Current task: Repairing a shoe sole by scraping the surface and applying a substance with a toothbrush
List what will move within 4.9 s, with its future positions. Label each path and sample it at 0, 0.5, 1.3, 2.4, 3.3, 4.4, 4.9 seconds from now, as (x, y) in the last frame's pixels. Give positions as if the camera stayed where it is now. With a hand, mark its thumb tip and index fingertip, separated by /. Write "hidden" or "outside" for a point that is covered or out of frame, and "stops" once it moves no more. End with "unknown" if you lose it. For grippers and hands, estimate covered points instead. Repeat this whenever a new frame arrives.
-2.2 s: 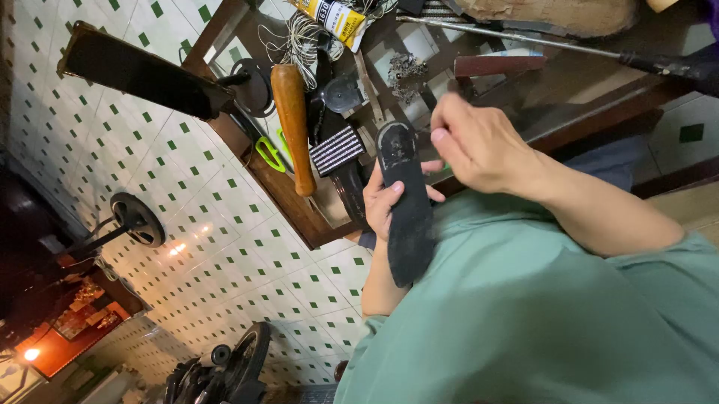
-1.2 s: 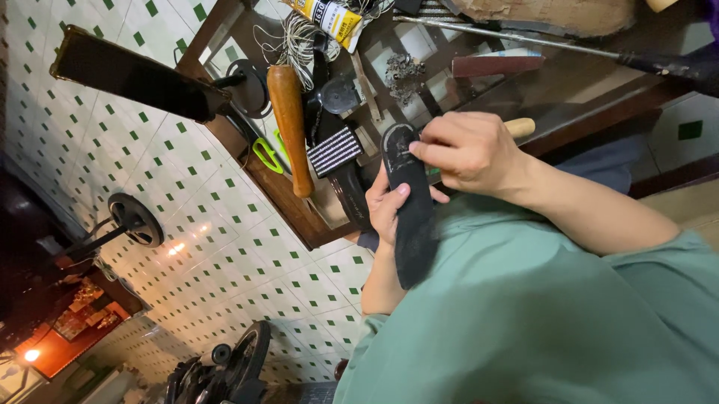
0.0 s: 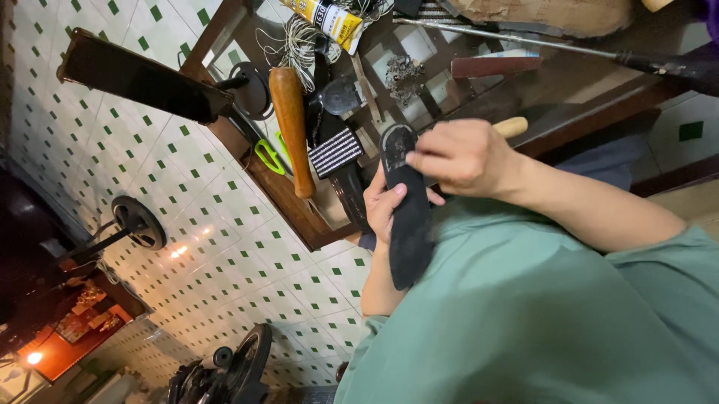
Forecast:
left hand: (406, 188)/(391, 150) (410, 189)/(393, 150) (414, 189)/(390, 145) (417, 186)/(390, 143) (414, 181)/(384, 142) (417, 180)/(389, 135) (421, 182)/(396, 137)
right hand: (433, 170)/(409, 163) (424, 167)/(406, 147) (428, 166)/(407, 154) (424, 154)/(406, 147) (420, 146)/(404, 144) (421, 158)/(409, 139) (428, 158)/(410, 135)

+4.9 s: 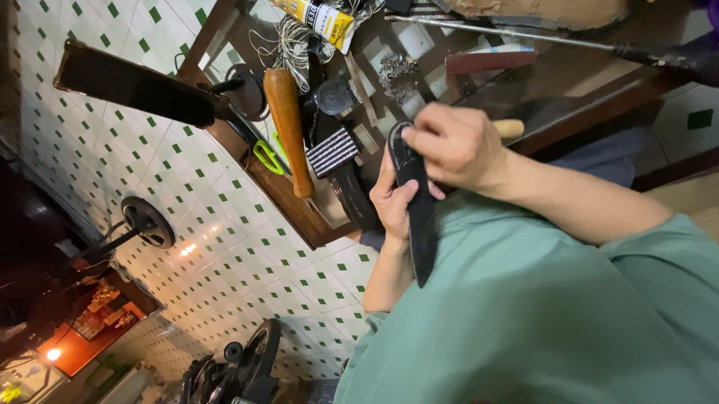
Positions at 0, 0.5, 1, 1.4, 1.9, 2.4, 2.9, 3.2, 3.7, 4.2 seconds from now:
awl with pale wooden handle: (499, 129) (499, 128) (494, 134) (494, 133) (524, 133) (468, 146) (464, 154) stops
left hand: (418, 181)/(392, 137) (418, 179)/(394, 136) (413, 183)/(388, 139) (420, 185)/(394, 139) (403, 182)/(408, 142) (410, 193)/(397, 143) (414, 195)/(397, 141) (418, 194)/(399, 147) (409, 200)/(407, 149) (414, 197)/(406, 147)
right hand: (423, 159)/(405, 136) (418, 145)/(404, 133) (424, 170)/(405, 147) (431, 174)/(405, 152) (439, 108)/(445, 118) (426, 135)/(428, 133) (420, 137)/(423, 143) (426, 133)/(426, 145) (418, 145)/(421, 149) (418, 145)/(425, 153)

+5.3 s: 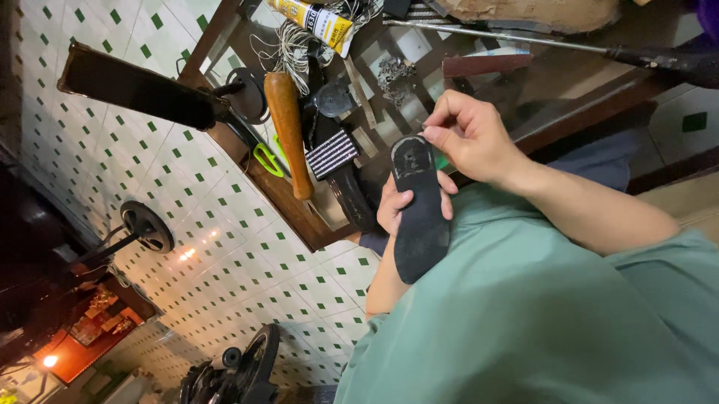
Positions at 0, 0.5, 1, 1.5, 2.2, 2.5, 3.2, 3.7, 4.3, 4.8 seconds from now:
black shoe sole: (422, 209) (412, 218) (408, 217) (406, 216) (390, 214) (394, 209) (396, 212) (396, 210) (401, 211) (405, 212)
awl with pale wooden handle: hidden hidden (495, 111) (499, 110) hidden hidden (442, 179) stops
left hand: (412, 197)/(422, 155) (405, 203)/(414, 160) (412, 204)/(414, 156) (408, 202)/(410, 154) (387, 198)/(404, 157) (395, 194)/(379, 145) (396, 196)/(371, 154) (401, 198)/(374, 153) (396, 195)/(372, 159) (400, 195)/(374, 160)
right hand: (432, 122)/(432, 120) (413, 141)/(409, 144) (412, 141)/(433, 145) (412, 136)/(431, 144) (434, 77)/(418, 74) (422, 137)/(411, 128) (408, 169)/(402, 176) (406, 168)/(405, 173) (403, 172)/(405, 177) (405, 164)/(400, 172)

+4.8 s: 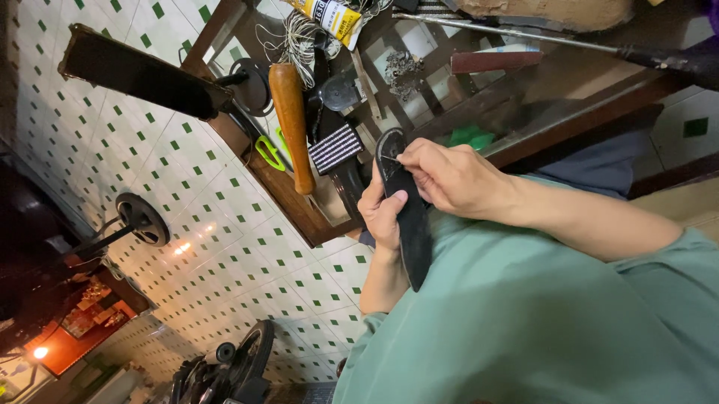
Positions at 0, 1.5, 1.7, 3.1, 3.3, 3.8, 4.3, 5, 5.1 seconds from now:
left hand: (405, 192)/(379, 156) (414, 189)/(385, 154) (407, 187)/(379, 150) (414, 188)/(378, 157) stops
right hand: (413, 160)/(407, 168) (414, 160)/(410, 162) (420, 163)/(416, 165) (407, 181)/(402, 177) stops

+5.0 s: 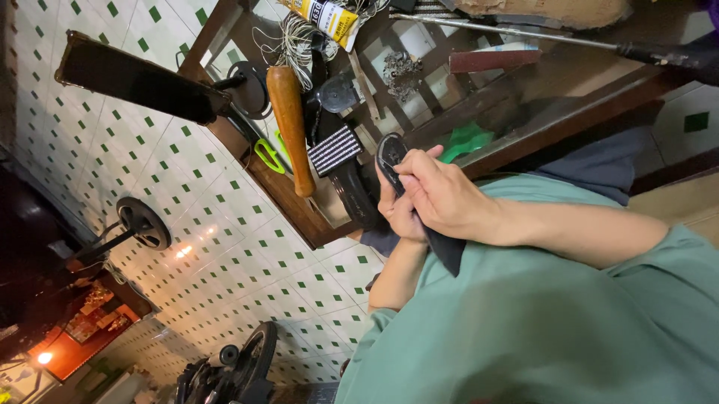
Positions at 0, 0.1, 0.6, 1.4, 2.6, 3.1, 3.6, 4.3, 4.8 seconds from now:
black shoe sole: (421, 206) (420, 207) (423, 207) (423, 204) (421, 204) (422, 202) (429, 193) (421, 191) (412, 196)
left hand: (418, 185)/(382, 151) (416, 185)/(380, 150) (420, 185)/(383, 151) (422, 184)/(387, 148) (420, 184)/(386, 148) (418, 179)/(385, 143) (419, 169)/(388, 136) (414, 178)/(403, 130) (400, 187)/(398, 145)
right hand: (407, 176)/(402, 175) (407, 178)/(401, 178) (408, 176)/(405, 178) (409, 178)/(405, 177) (408, 176)/(403, 176) (407, 169)/(404, 168) (412, 150)/(408, 148) (432, 138)/(426, 142) (434, 143)/(423, 150)

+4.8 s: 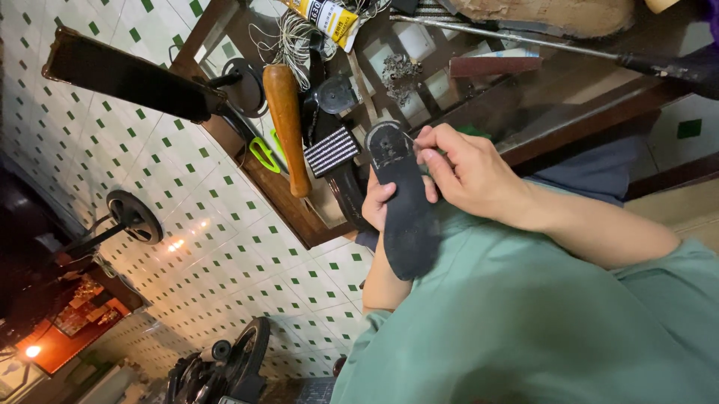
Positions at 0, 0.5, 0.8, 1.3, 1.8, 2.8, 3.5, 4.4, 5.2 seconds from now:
black shoe sole: (407, 200) (407, 203) (412, 202) (411, 203) (419, 209) (420, 205) (395, 198) (397, 207) (400, 208)
awl with pale wooden handle: (455, 173) (455, 174) (455, 174) (457, 175) (467, 192) (467, 190) (496, 111) (508, 107) (513, 106)
reddish sanding block: (494, 65) (494, 65) (494, 65) (494, 65) (494, 65) (494, 65) (488, 64) (447, 112) (456, 109)
left hand: (395, 190)/(393, 148) (397, 194)/(396, 159) (402, 191)/(404, 158) (397, 188)/(399, 161) (405, 192)/(411, 163) (406, 189)/(419, 166) (385, 182)/(388, 135) (390, 185)/(420, 159) (396, 180)/(422, 161)
right hand: (431, 148)/(419, 155) (428, 148)/(421, 162) (425, 146)/(416, 158) (432, 150)/(417, 156) (430, 142)/(416, 148) (429, 140)/(417, 137) (465, 73)/(476, 53) (407, 151)/(419, 144) (422, 140)/(426, 141)

